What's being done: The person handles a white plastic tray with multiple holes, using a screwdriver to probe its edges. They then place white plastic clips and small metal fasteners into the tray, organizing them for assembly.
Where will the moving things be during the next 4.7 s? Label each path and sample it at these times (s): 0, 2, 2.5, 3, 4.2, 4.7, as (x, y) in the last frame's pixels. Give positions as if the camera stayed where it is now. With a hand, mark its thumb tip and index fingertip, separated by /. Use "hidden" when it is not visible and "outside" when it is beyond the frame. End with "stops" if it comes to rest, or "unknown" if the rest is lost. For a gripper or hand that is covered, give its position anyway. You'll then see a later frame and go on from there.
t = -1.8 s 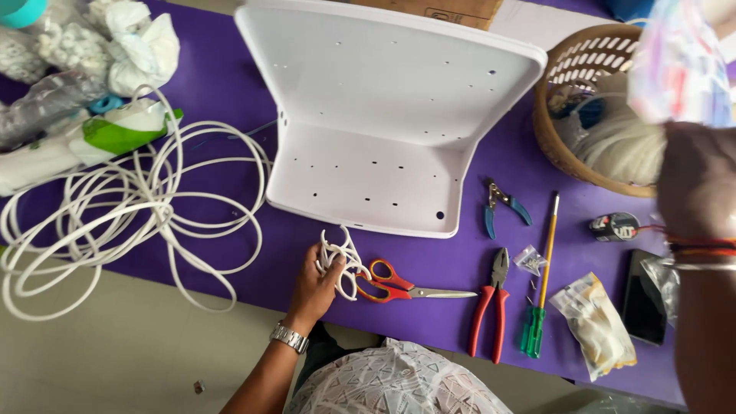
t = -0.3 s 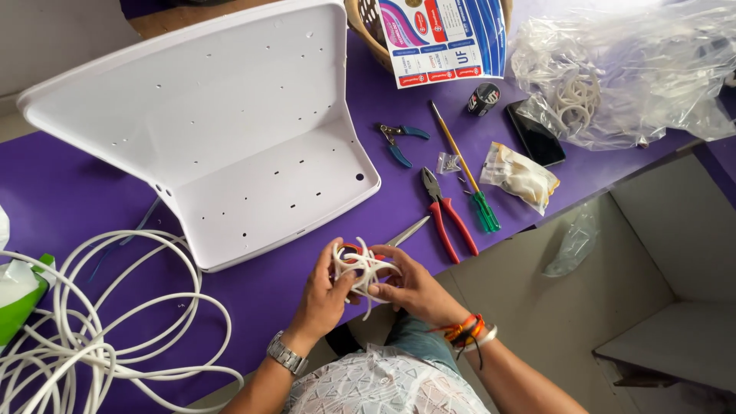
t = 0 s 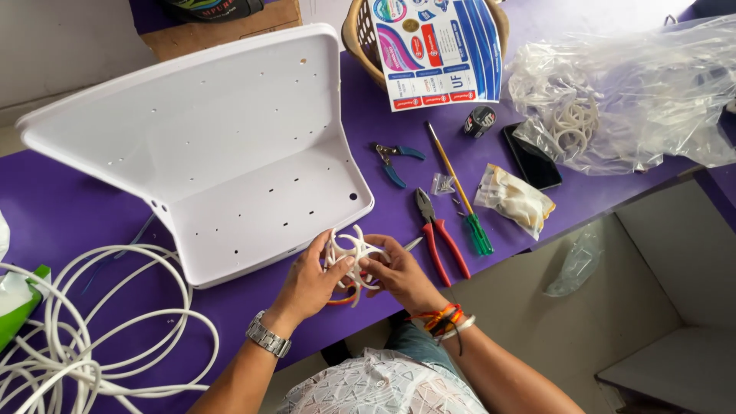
left hand: (351, 256)/(337, 228) (492, 345)/(468, 328) (500, 368)/(484, 347) (458, 355)/(451, 335) (702, 271)/(680, 260) outside

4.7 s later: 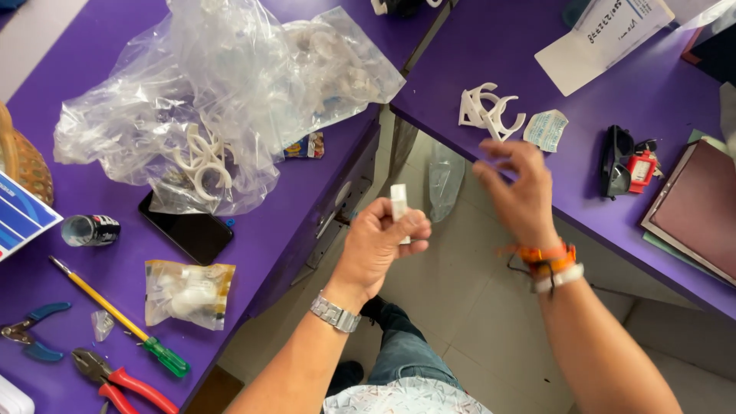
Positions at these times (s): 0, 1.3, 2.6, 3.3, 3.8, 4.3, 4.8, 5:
white flat-based C-clip: (400, 209) (351, 257) (337, 249) (220, 305) outside outside outside outside
white flat-based C-clip: (504, 118) (370, 253) (356, 242) (252, 274) outside outside outside outside
white flat-based C-clip: (483, 109) (467, 106) (360, 234) (228, 281) outside outside outside outside
white flat-based C-clip: (471, 106) (471, 106) (468, 101) (276, 252) outside outside outside outside
left hand: (417, 213)/(420, 209) (366, 249)/(371, 250) (370, 251)/(365, 231) (238, 308)/(250, 279) outside outside outside outside
right hand: (468, 177)/(476, 153) (455, 114)/(476, 96) (450, 112)/(483, 98) (287, 284)/(287, 259) outside outside outside outside

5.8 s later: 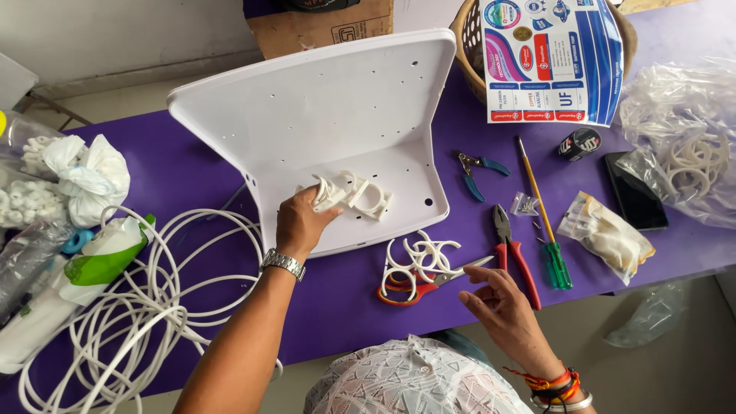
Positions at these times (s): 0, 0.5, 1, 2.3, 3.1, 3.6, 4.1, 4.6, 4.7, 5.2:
white flat-based C-clip: (313, 198) (312, 209) (316, 204) (341, 205) stops
large clear plastic bag of clips: (684, 144) (684, 144) (684, 144) (728, 147) outside (730, 158) stops
black smartphone: (635, 190) (635, 190) (635, 190) (635, 190) (635, 190) (635, 190) (629, 183) (592, 212) (592, 211) (591, 202)
left hand: (341, 207)/(330, 194) (346, 229)/(314, 199) (320, 215)/(309, 196) (385, 283)/(366, 266) (406, 273)/(389, 255) (404, 277)/(386, 258) (394, 284)/(374, 264) (405, 275)/(387, 254) stops
right hand: (462, 297)/(464, 271) (467, 305)/(467, 284) (482, 301)/(484, 296) (648, 188)/(660, 178) outside (630, 159)/(640, 164) (599, 191)/(645, 178) (559, 220)/(597, 194) (556, 218)/(598, 197) (635, 155)/(639, 149)

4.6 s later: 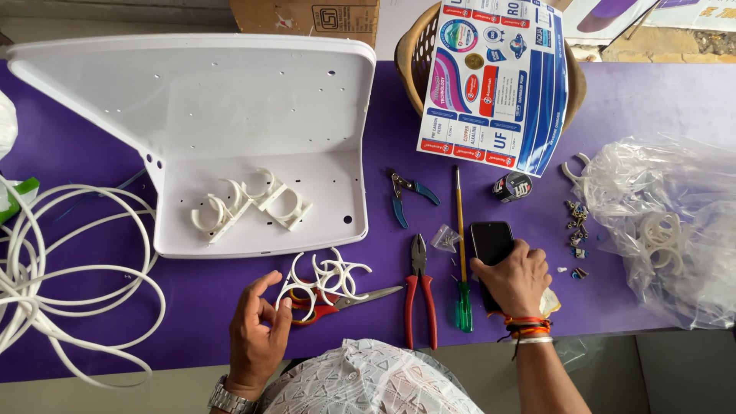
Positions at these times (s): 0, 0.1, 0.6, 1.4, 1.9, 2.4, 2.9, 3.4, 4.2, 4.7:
small metal screw: hidden hidden hidden hidden hidden hidden (572, 220) (472, 207) (338, 189) (338, 189)
left hand: (286, 299)/(272, 273) (287, 301)/(274, 273) (291, 299)/(276, 271) (302, 296)/(287, 267) (306, 292)/(293, 262) (304, 298)/(289, 266) (303, 299)/(289, 268) (304, 299)/(292, 270) (282, 313)/(264, 286) (287, 310)/(270, 282)
right hand: (475, 261)/(519, 241) (472, 259)/(519, 244) (568, 208)/(574, 202) (534, 220)/(537, 215) (543, 226)/(552, 212) (577, 212)/(577, 209) (577, 220)/(581, 219) (481, 205)/(482, 196) (358, 189)/(359, 181) (362, 178)/(362, 174)

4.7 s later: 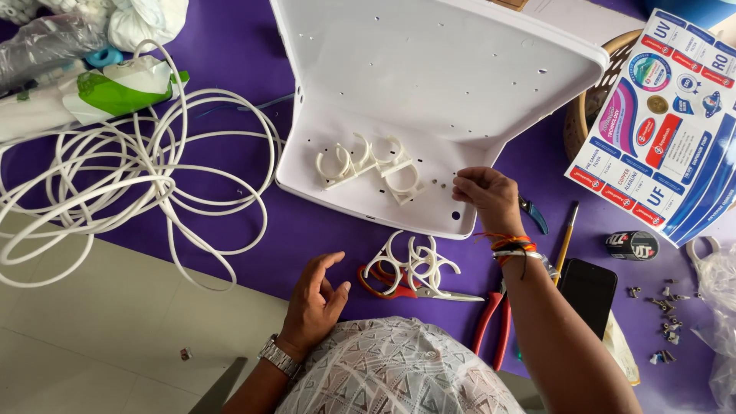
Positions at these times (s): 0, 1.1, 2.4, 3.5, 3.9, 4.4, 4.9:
small metal screw: (455, 176) (451, 191) stops
small metal screw: hidden hidden (654, 300) (637, 293) (465, 199) (446, 189) (439, 194)
left hand: (348, 286)/(341, 253) (353, 285)/(348, 253) (358, 294)/(353, 262) (359, 296)/(355, 263) (357, 296)/(351, 263) (349, 296)/(342, 265) (353, 295)/(348, 264)
right hand: (457, 181)/(458, 177) (527, 237)/(527, 231) (651, 298)/(654, 297) (630, 290)/(638, 290) (470, 204)/(473, 198) (450, 194)/(452, 187) (578, 258)/(581, 254)

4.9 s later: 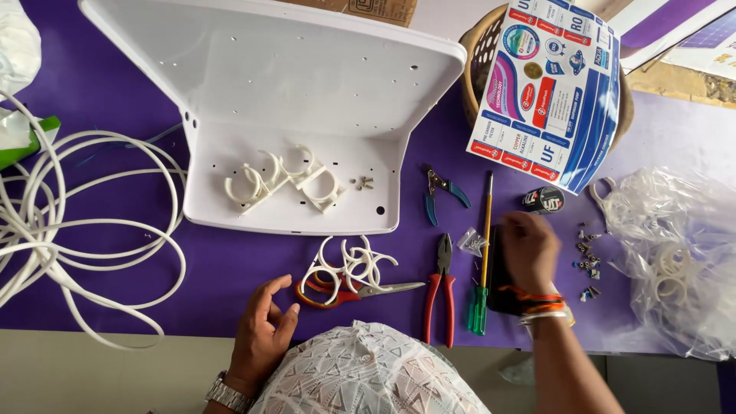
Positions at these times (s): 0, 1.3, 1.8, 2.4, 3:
left hand: (297, 308)/(286, 278) (296, 314)/(284, 283) (291, 316)/(277, 285) (269, 328)/(253, 297) (302, 307)/(290, 311)
right hand: (505, 223)/(506, 218) (556, 246)/(561, 245) (534, 232)/(536, 223) (381, 181)/(382, 165) (394, 301)/(398, 292)

